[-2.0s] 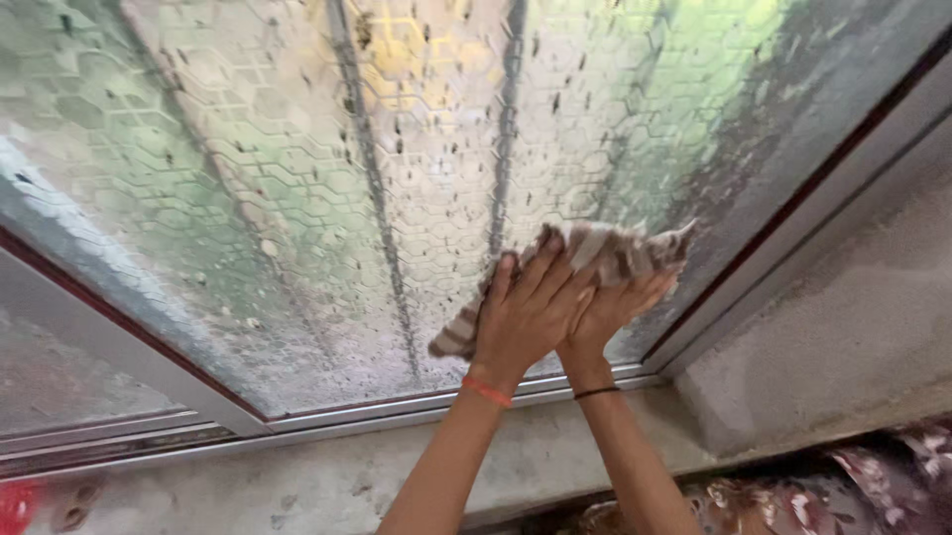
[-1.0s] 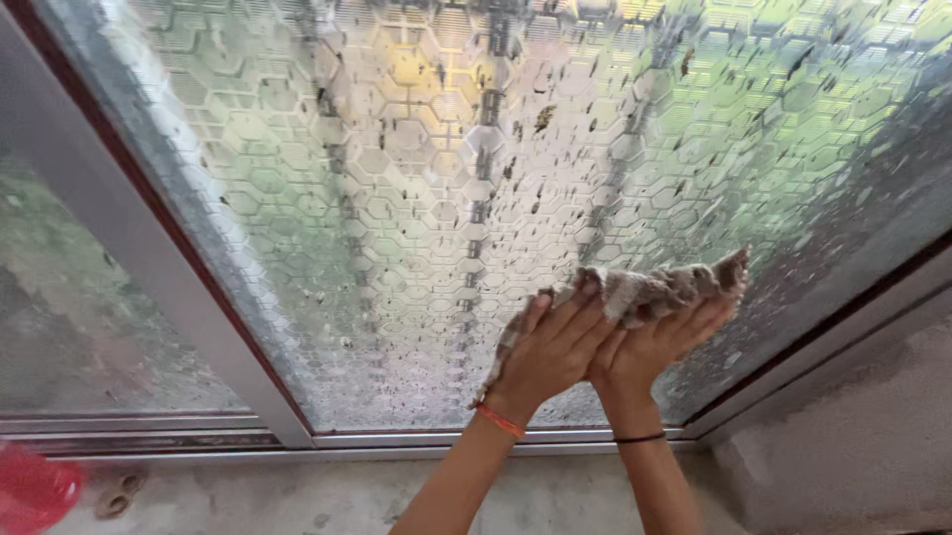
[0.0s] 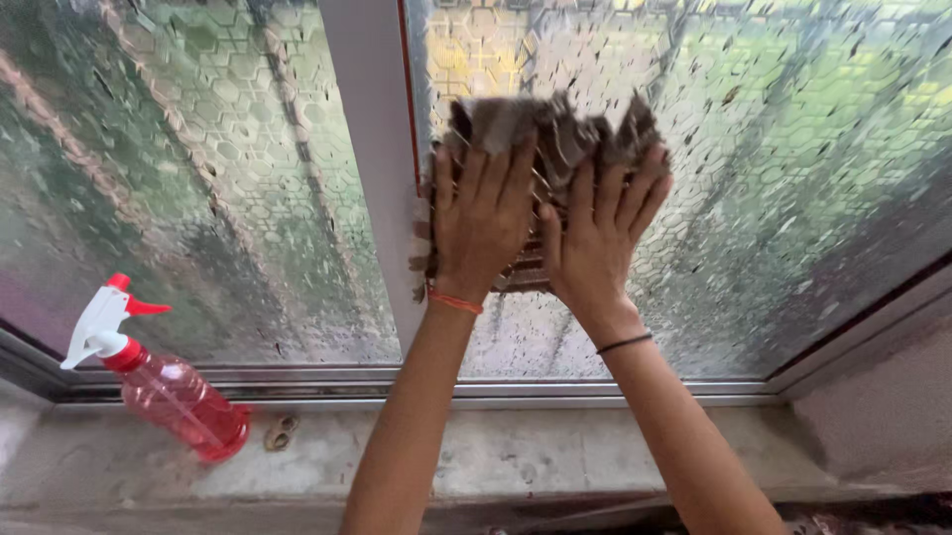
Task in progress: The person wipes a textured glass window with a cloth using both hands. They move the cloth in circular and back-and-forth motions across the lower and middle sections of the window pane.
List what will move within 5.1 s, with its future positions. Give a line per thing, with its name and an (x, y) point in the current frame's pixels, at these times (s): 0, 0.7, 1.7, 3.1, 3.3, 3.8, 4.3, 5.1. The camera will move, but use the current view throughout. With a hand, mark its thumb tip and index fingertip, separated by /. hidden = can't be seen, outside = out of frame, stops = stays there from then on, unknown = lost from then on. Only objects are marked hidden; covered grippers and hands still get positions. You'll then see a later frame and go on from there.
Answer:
brown striped cloth: (538, 190) (513, 319) (511, 334) (637, 266) (593, 326) (626, 217) (498, 256) (551, 231)
left hand: (525, 176)/(522, 132) (510, 314)/(477, 285) (521, 336)/(480, 295) (655, 261)/(631, 215) (593, 316)/(573, 288) (637, 218)/(628, 169) (493, 240)/(460, 200) (570, 223)/(562, 179)
right hand: (549, 207)/(587, 157) (534, 339)/(540, 301) (512, 346)/(550, 308) (656, 262)/(716, 226) (608, 318)/(647, 290) (634, 217)/(684, 171) (507, 257)/(513, 210) (575, 254)/(592, 208)

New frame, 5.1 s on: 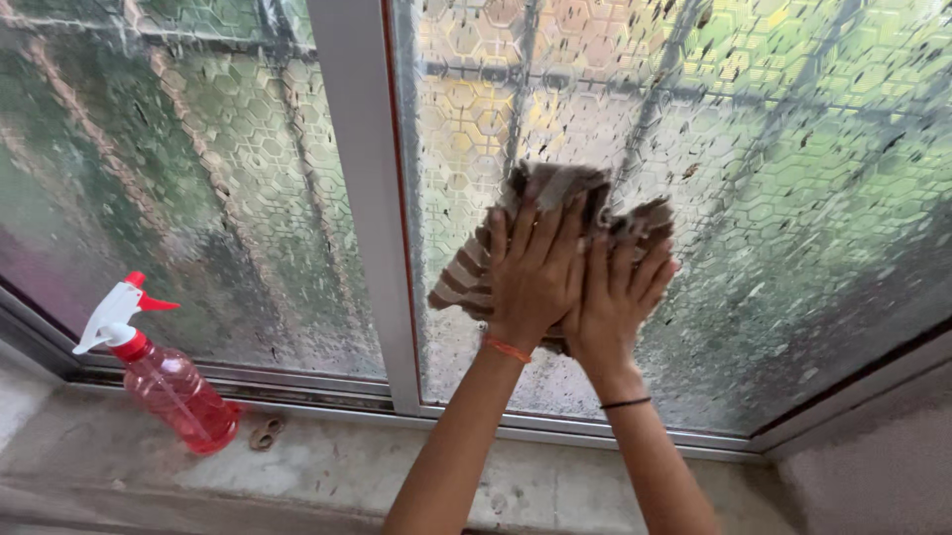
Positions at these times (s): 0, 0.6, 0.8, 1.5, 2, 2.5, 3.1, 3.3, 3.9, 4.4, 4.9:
brown striped cloth: (559, 259) (548, 289) (607, 280) (622, 303) (548, 305) (527, 329) (499, 362) (491, 327) (524, 312) (650, 262) (694, 192)
left hand: (577, 253)/(573, 210) (553, 278)/(532, 237) (611, 262)/(587, 219) (620, 305)/(604, 267) (548, 297)/(525, 260) (532, 328)/(528, 298) (501, 369)/(500, 334) (494, 333)/(486, 297) (527, 305)/(517, 260) (640, 254)/(652, 206) (713, 180)/(714, 117)
right hand: (580, 283)/(600, 240) (563, 307)/(574, 268) (617, 272)/(638, 237) (627, 311)/(658, 274) (558, 306)/(566, 270) (540, 333)/(551, 303) (508, 371)/(524, 341) (500, 335)/(514, 303) (537, 302)/(576, 267) (672, 241)/(723, 200) (727, 186)/(783, 129)

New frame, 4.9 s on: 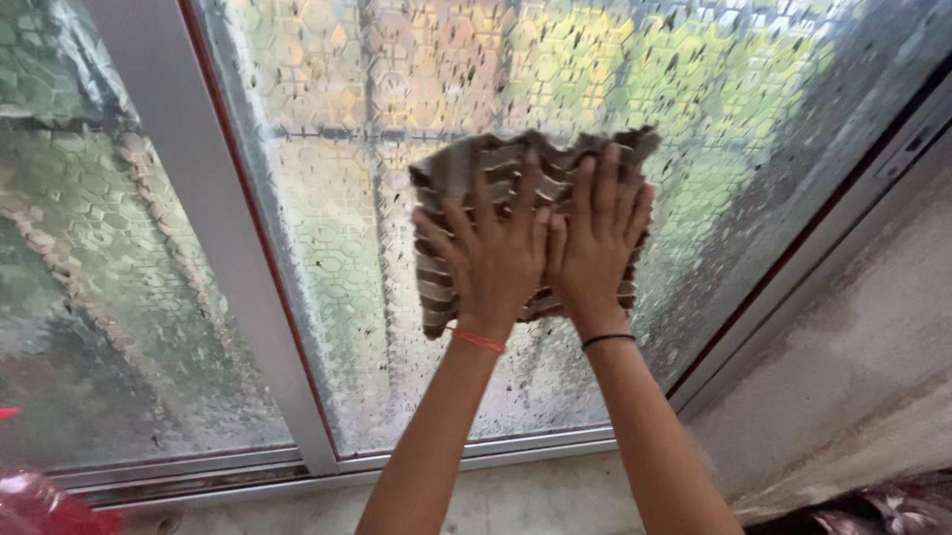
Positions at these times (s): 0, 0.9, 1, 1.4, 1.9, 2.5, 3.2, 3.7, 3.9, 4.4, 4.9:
brown striped cloth: (533, 229) (670, 283) (654, 301) (706, 224) (671, 247) (691, 227) (581, 228) (464, 325) (429, 243) (318, 302) (342, 361)
left hand: (544, 218)/(530, 168) (679, 281)/(687, 237) (671, 304)/(676, 259) (742, 220)/(747, 166) (691, 241)/(692, 199) (708, 223)/(712, 171) (575, 229)/(575, 186) (459, 313)/(458, 280) (430, 241)/(429, 195) (301, 294)/(278, 260) (326, 352)/(312, 320)
right hand: (560, 221)/(590, 172) (696, 266)/(739, 230) (685, 286)/(732, 255) (734, 216)/(774, 170) (702, 233)/(739, 190) (717, 212)/(771, 172) (603, 218)/(650, 174) (477, 305)/(508, 267) (447, 241)/(493, 199) (314, 292)/(313, 261) (347, 354)/(351, 323)

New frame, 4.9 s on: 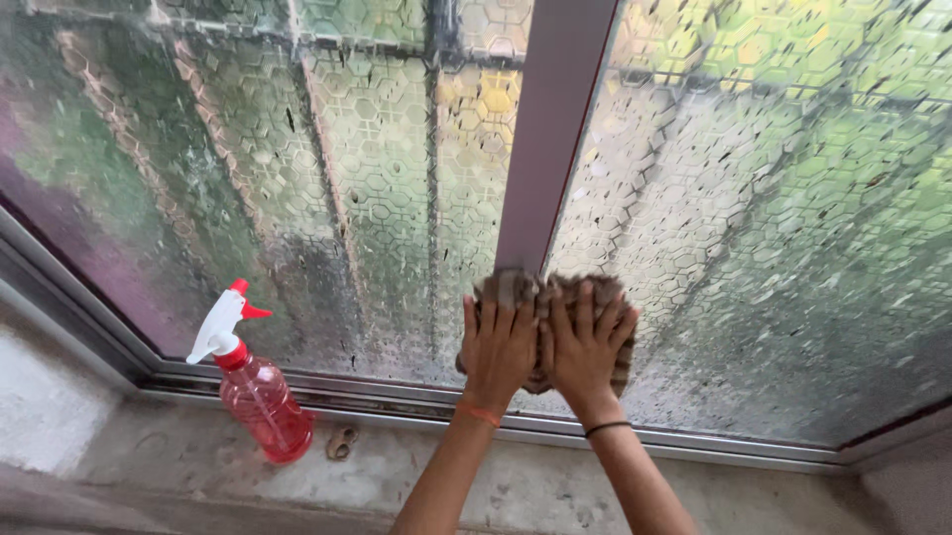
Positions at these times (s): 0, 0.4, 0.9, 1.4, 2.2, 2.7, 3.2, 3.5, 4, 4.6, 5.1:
brown striped cloth: (547, 330) (519, 326) (494, 407) (562, 263) (687, 181) outside outside outside outside (699, 84) (591, 157)
left hand: (534, 319)/(526, 282) (515, 309)/(509, 285) (492, 409)/(497, 388) (544, 255)/(515, 206) (707, 155)/(678, 85) outside outside outside outside (688, 69)/outside (553, 152)/(533, 90)
right hand: (545, 322)/(554, 289) (519, 321)/(529, 296) (498, 417)/(504, 397) (555, 255)/(573, 208) (713, 164)/(752, 100) outside outside outside outside (711, 64)/outside (574, 144)/(599, 84)

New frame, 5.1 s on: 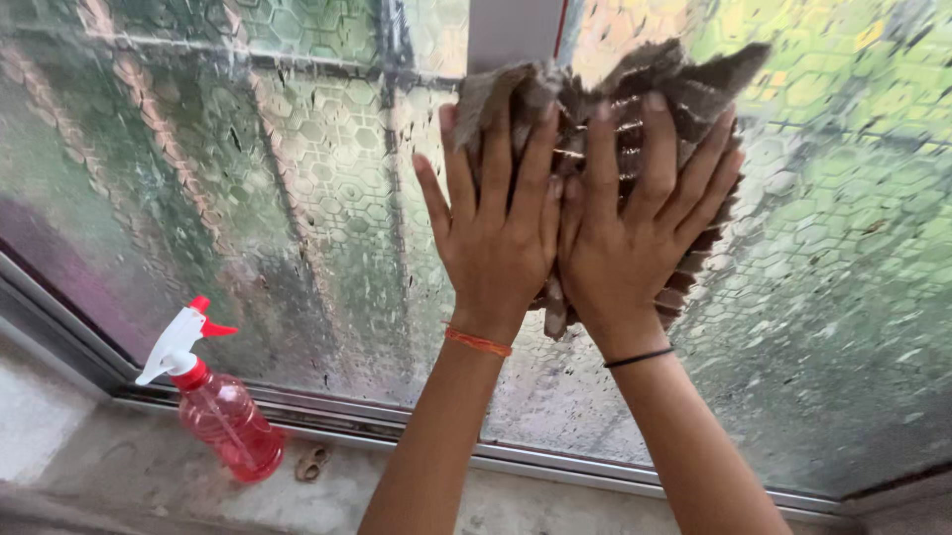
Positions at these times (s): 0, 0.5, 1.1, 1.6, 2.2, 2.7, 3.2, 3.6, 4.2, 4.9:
brown striped cloth: (598, 181) (495, 307) (529, 354) (792, 141) (782, 130) outside (923, 3) outside outside outside
left hand: (559, 174)/(541, 110) (461, 309)/(441, 262) (506, 356)/(474, 325) (793, 125)/(790, 32) (790, 95)/outside outside outside outside outside outside
right hand: (581, 167)/(610, 107) (477, 313)/(494, 273) (516, 355)/(529, 324) (813, 107)/(885, 18) (811, 106)/(915, 8) outside outside outside outside outside

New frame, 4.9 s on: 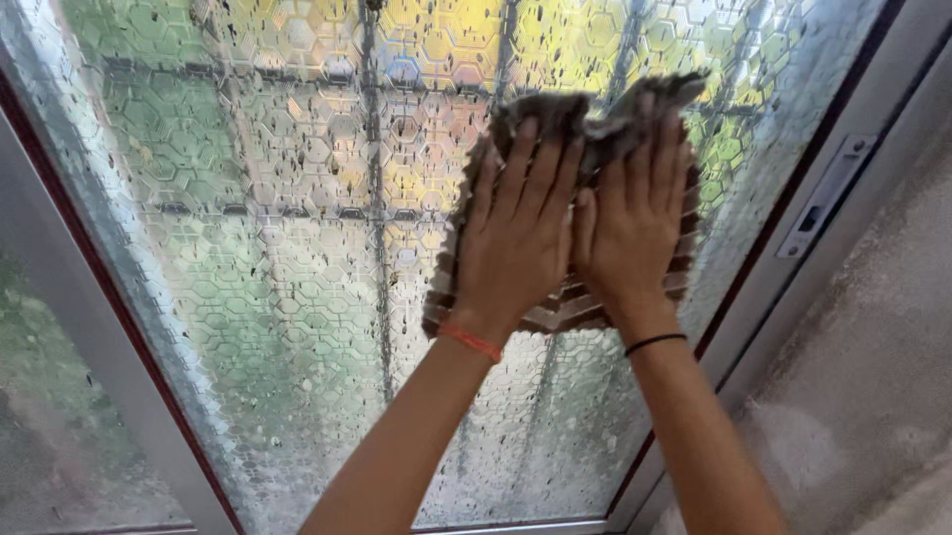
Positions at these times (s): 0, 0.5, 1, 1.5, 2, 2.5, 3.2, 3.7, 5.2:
brown striped cloth: (571, 214) (641, 272) (536, 310) (222, 317) (216, 352) (231, 363) (459, 374) (524, 465) (529, 479)
left hand: (570, 208)/(569, 143) (659, 264)/(663, 217) (533, 313)/(554, 274) (219, 304)/(181, 248) (227, 345)/(205, 299) (239, 355)/(225, 308) (461, 378)/(439, 336) (525, 457)/(503, 435) (523, 489)/(503, 464)
right hand: (591, 186)/(626, 124) (667, 254)/(695, 224) (551, 296)/(590, 264) (234, 295)/(257, 232) (234, 339)/(247, 293) (251, 349)/(266, 307) (474, 366)/(498, 322) (533, 454)/(539, 428) (537, 487)/(537, 451)

